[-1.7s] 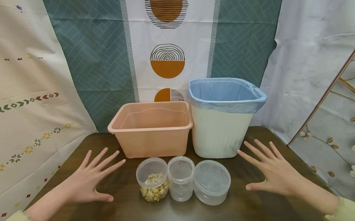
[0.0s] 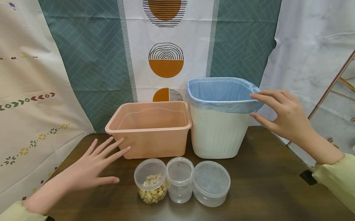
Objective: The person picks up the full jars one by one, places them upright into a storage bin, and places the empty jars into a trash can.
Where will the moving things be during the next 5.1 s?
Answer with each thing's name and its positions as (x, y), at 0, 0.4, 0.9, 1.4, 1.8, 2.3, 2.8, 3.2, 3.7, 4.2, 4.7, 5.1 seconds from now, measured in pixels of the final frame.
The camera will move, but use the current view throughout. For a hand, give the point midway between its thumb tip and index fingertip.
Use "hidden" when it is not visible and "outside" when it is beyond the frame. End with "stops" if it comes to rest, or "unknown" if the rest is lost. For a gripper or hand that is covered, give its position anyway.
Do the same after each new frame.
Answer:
tall narrow empty clear jar: (180, 180) (180, 180) (180, 180) (180, 180) (180, 180) (180, 180) (180, 180) (180, 180) (181, 178) (180, 160) (179, 138) (179, 121)
left hand: (123, 164) (123, 158) (132, 155) (147, 159) (164, 165) (177, 169) (182, 173) (182, 173) (183, 171) (183, 153) (181, 131) (181, 111)

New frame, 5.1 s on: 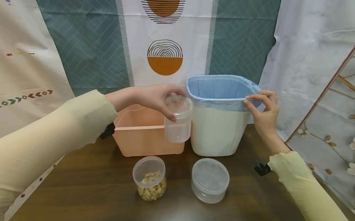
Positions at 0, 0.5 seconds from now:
tall narrow empty clear jar: (178, 119) (182, 101)
left hand: (180, 109) (184, 86)

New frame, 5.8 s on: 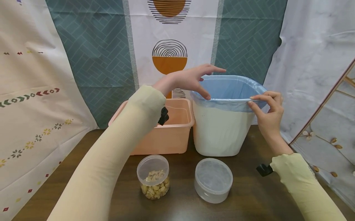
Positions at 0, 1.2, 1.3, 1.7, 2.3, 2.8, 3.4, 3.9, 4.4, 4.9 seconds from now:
left hand: (217, 84) (225, 110) (225, 115) (230, 133) (226, 150) (223, 166) (219, 179) (219, 181) stops

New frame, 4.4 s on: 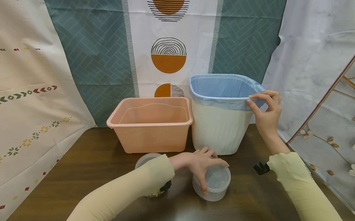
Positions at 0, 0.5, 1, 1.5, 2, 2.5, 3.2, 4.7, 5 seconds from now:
wide short empty clear jar: (211, 179) (213, 179) (215, 179) (214, 165) (209, 154) (208, 148) (207, 131) (210, 97) (209, 90)
left hand: (217, 180) (217, 180) (220, 179) (220, 163) (215, 150) (214, 144) (213, 124) (216, 87) (216, 81)

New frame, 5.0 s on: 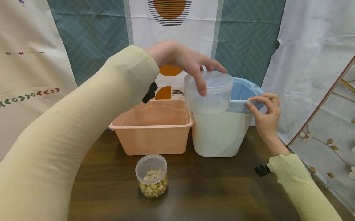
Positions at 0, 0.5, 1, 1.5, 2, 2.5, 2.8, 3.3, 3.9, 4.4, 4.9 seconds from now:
wide short empty clear jar: (209, 92) (213, 87) (214, 84) (215, 77) (217, 86) (215, 90) (213, 90) (212, 91) hidden hidden hidden
left hand: (216, 84) (219, 78) (221, 77) (220, 72) (223, 81) (220, 86) (218, 87) (218, 88) (216, 86) (202, 86) (184, 88)

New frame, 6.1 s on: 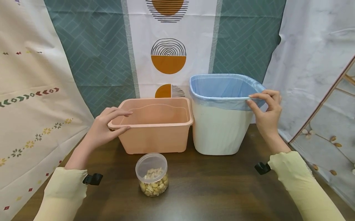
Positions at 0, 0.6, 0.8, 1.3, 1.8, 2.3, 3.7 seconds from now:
left hand: (128, 121) (119, 129) stops
right hand: (249, 97) (249, 98) (249, 98) (249, 97) (249, 98) (249, 98) (203, 108)

